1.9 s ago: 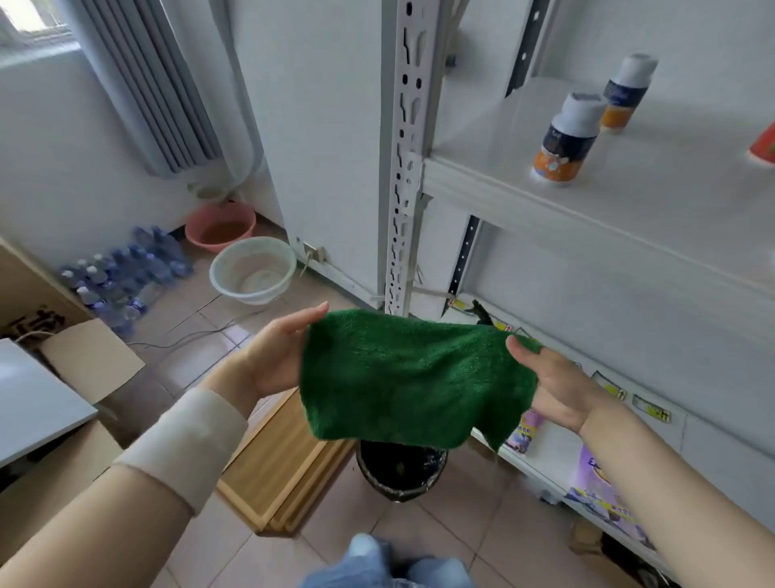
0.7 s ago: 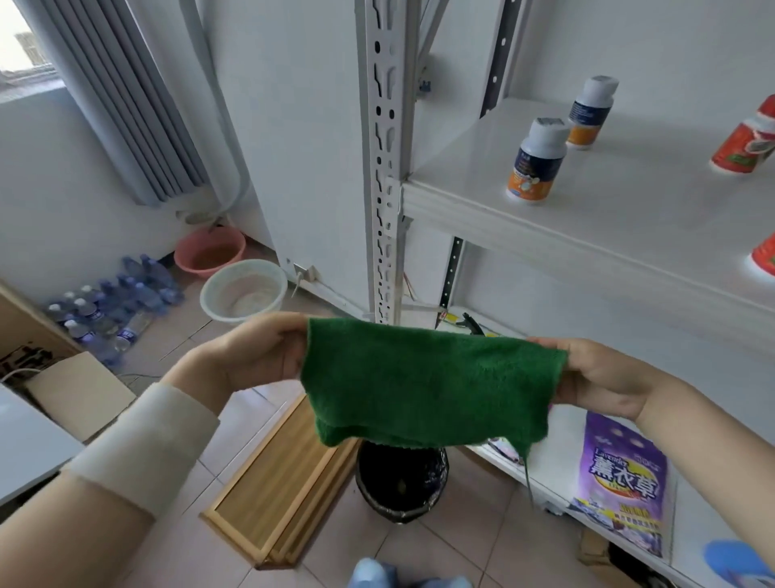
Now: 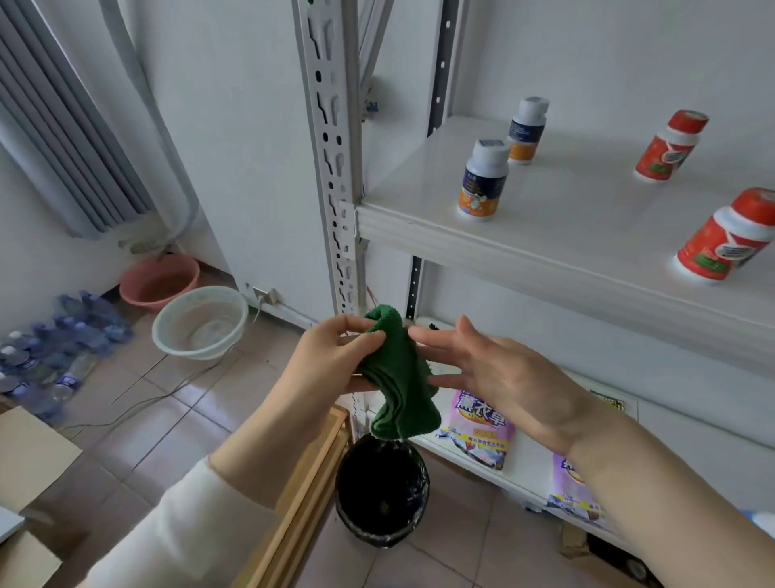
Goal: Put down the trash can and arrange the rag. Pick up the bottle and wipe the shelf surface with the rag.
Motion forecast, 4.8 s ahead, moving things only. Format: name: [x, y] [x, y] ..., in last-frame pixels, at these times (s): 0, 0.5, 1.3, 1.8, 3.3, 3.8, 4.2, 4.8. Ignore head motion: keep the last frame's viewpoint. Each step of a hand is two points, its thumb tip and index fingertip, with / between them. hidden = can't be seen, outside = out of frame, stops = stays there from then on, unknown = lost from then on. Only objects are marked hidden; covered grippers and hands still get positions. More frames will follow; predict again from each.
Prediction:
green rag: [400, 373] [465, 271] [572, 185] [546, 189] [506, 157] [483, 140] [531, 152] [566, 178]
white bottle with navy and orange label: [527, 131] [527, 131] [527, 131] [527, 131] [499, 64] [479, 58] [487, 76] [511, 131]
left hand: [384, 329]/[387, 332] [451, 191]/[457, 193] [514, 158]/[507, 133] [522, 153]/[513, 132] [518, 31]/[504, 24] [495, 20]/[478, 13] [507, 40]/[491, 31] [533, 108]/[522, 94]
right hand: [447, 322]/[404, 337] [509, 240]/[438, 253] [565, 151]/[562, 164] [506, 184]/[533, 167] [498, 168]/[472, 147] [466, 150]/[456, 128] [525, 165]/[506, 143] [544, 188]/[521, 159]

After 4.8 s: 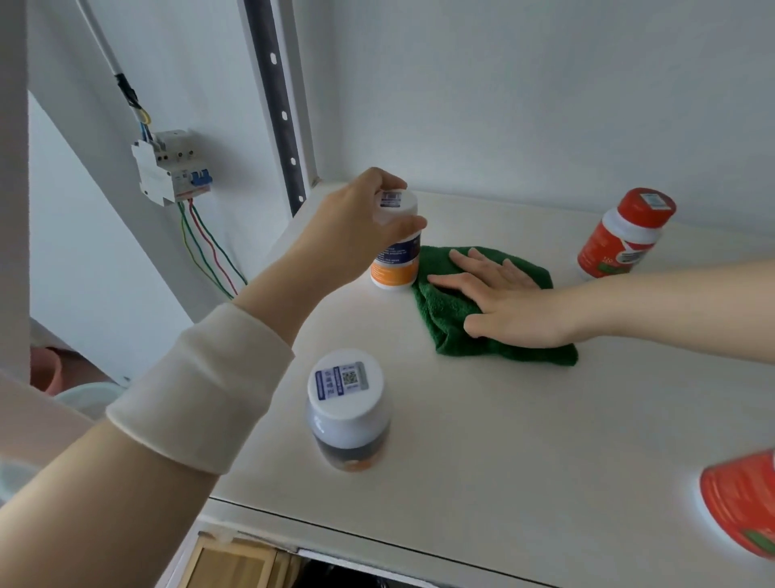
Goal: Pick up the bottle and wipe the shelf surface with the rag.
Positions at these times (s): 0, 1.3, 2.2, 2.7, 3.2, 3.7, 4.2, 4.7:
green rag: [490, 303] [433, 511] [531, 435] [572, 446] [553, 429] outside [768, 364] [757, 347]
white bottle with navy and orange label: [349, 412] [269, 349] [349, 396] [382, 399] [370, 395] stops
red and white bottle with red cap: [744, 503] [744, 503] [744, 503] [744, 503] outside [713, 390] [698, 476] [770, 504]
left hand: [421, 211]/[401, 179] [272, 320]/[261, 264] [387, 387]/[376, 327] [423, 397]/[395, 305] outside outside outside outside
right hand: [461, 323]/[420, 271] [372, 527]/[346, 471] [482, 428]/[470, 370] [507, 432]/[497, 371] [524, 478]/[525, 408] outside [714, 349]/[692, 305] [706, 340]/[679, 297]

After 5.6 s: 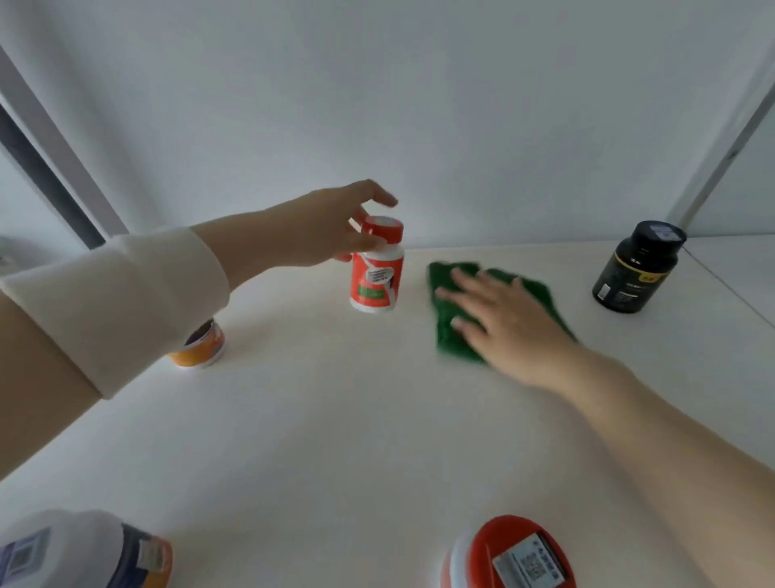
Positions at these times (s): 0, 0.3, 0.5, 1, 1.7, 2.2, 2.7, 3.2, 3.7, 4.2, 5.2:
green rag: [490, 310] [416, 339] [437, 346] [511, 378] [630, 390] [724, 431] [695, 388] [716, 397] outside outside outside
red and white bottle with red cap: [377, 264] [367, 217] [379, 238] [428, 269] [469, 283] stops
left hand: [384, 237]/[396, 205] [378, 196]/[371, 168] [388, 216]/[379, 190] [442, 248]/[424, 221] [579, 253]/[544, 186] outside outside outside outside outside outside
right hand: [449, 313]/[435, 281] [376, 361]/[348, 321] [413, 368]/[382, 331] [465, 388]/[441, 334] [575, 380]/[561, 332] [702, 337]/[664, 280] [761, 381]/[694, 333] [687, 424]/[641, 358] outside outside/[754, 270] outside/[774, 368]

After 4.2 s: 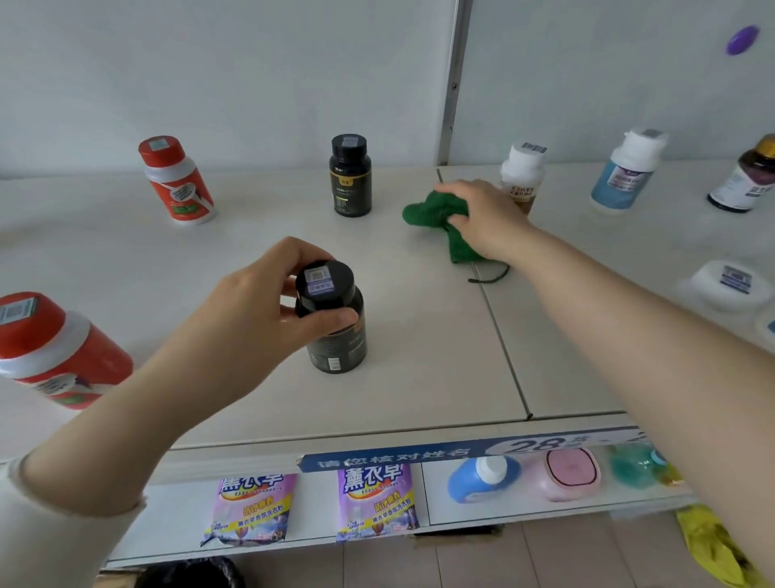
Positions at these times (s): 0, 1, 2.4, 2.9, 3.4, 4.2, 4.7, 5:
green rag: [451, 223] [433, 267] [389, 178] [386, 165] [335, 228] [399, 259] [444, 210] [433, 292]
black bottle with gold-striped label: [332, 316] [341, 328] [347, 331] stops
black bottle with gold-striped label: [350, 176] [350, 176] [305, 100] [282, 104] [281, 102] [330, 179] [339, 184] [339, 184]
left hand: [353, 313]/[343, 275] [359, 317]/[353, 273] [312, 62]/[293, 58] [287, 62]/[272, 55] [288, 58]/[271, 51] [345, 156]/[330, 140] [364, 150]/[337, 117] [402, 249]/[379, 224]
right hand: [447, 211]/[434, 177] [433, 281]/[414, 246] [384, 174]/[375, 152] [385, 165]/[363, 140] [326, 226]/[319, 226] [394, 249]/[393, 258] [435, 196]/[428, 191] [428, 279]/[419, 282]

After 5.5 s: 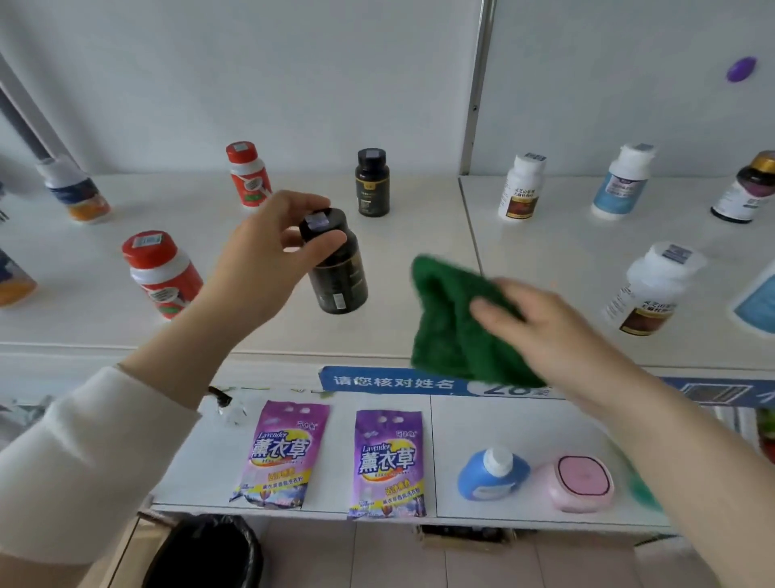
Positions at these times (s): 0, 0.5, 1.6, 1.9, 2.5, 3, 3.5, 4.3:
green rag: [466, 327] [366, 273] [334, 357] [493, 255] [500, 361] outside [680, 222] [601, 217]
black bottle with gold-striped label: [333, 262] [213, 236] [250, 256] [346, 273] [384, 285] [362, 276] stops
white bottle with brown and gold label: [654, 290] [654, 290] [654, 290] [654, 290] [654, 290] [654, 290] [600, 251] [506, 243]
left hand: [337, 232]/[335, 197] [203, 192]/[189, 162] [249, 220]/[234, 185] [353, 243]/[347, 208] [397, 265]/[390, 226] [677, 261]/[649, 207] [623, 232]/[613, 197] [528, 215]/[512, 181]
right hand: [464, 297]/[452, 301] [355, 257]/[354, 241] [333, 341]/[313, 346] [498, 228]/[487, 208] [503, 338]/[484, 336] outside [700, 192]/[684, 197] [595, 198]/[583, 203]

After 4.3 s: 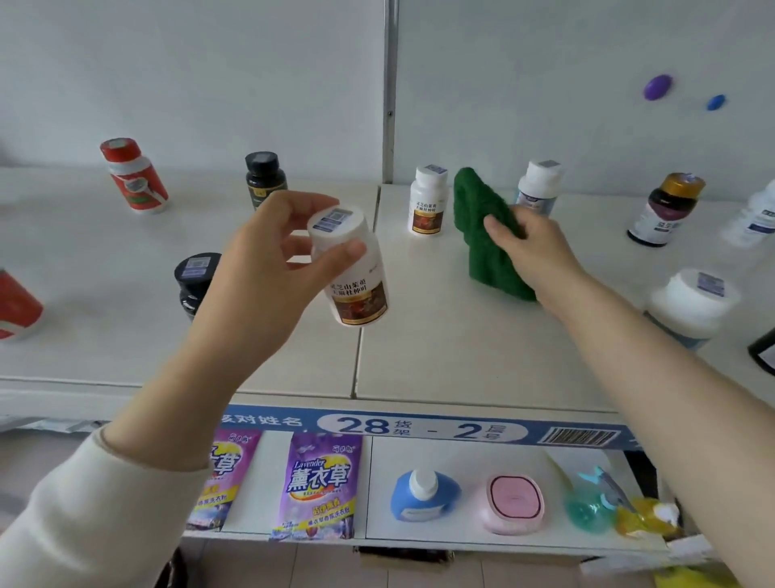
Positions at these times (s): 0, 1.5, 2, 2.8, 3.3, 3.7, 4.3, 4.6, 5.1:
green rag: [490, 236] [563, 348] [529, 213] [448, 191] [415, 169] [388, 185] [401, 188] [376, 206] [467, 230]
white bottle with brown and gold label: [349, 267] [416, 320] [433, 320] stops
white bottle with brown and gold label: [427, 200] [427, 200] [427, 200] [384, 101] [374, 99] [364, 93] [371, 92] [376, 99] [421, 166]
left hand: [356, 237]/[341, 197] [439, 304]/[422, 261] [458, 186]/[425, 155] [407, 73]/[385, 63] [397, 73]/[378, 64] [385, 64]/[365, 53] [395, 62]/[372, 50] [400, 70]/[379, 56] [451, 154]/[434, 132]
right hand: [481, 216]/[475, 220] [577, 317]/[547, 324] [552, 174]/[531, 191] [438, 179]/[444, 169] [415, 154]/[408, 134] [376, 186]/[371, 171] [388, 176]/[376, 158] [364, 210]/[352, 200] [455, 226]/[443, 215]

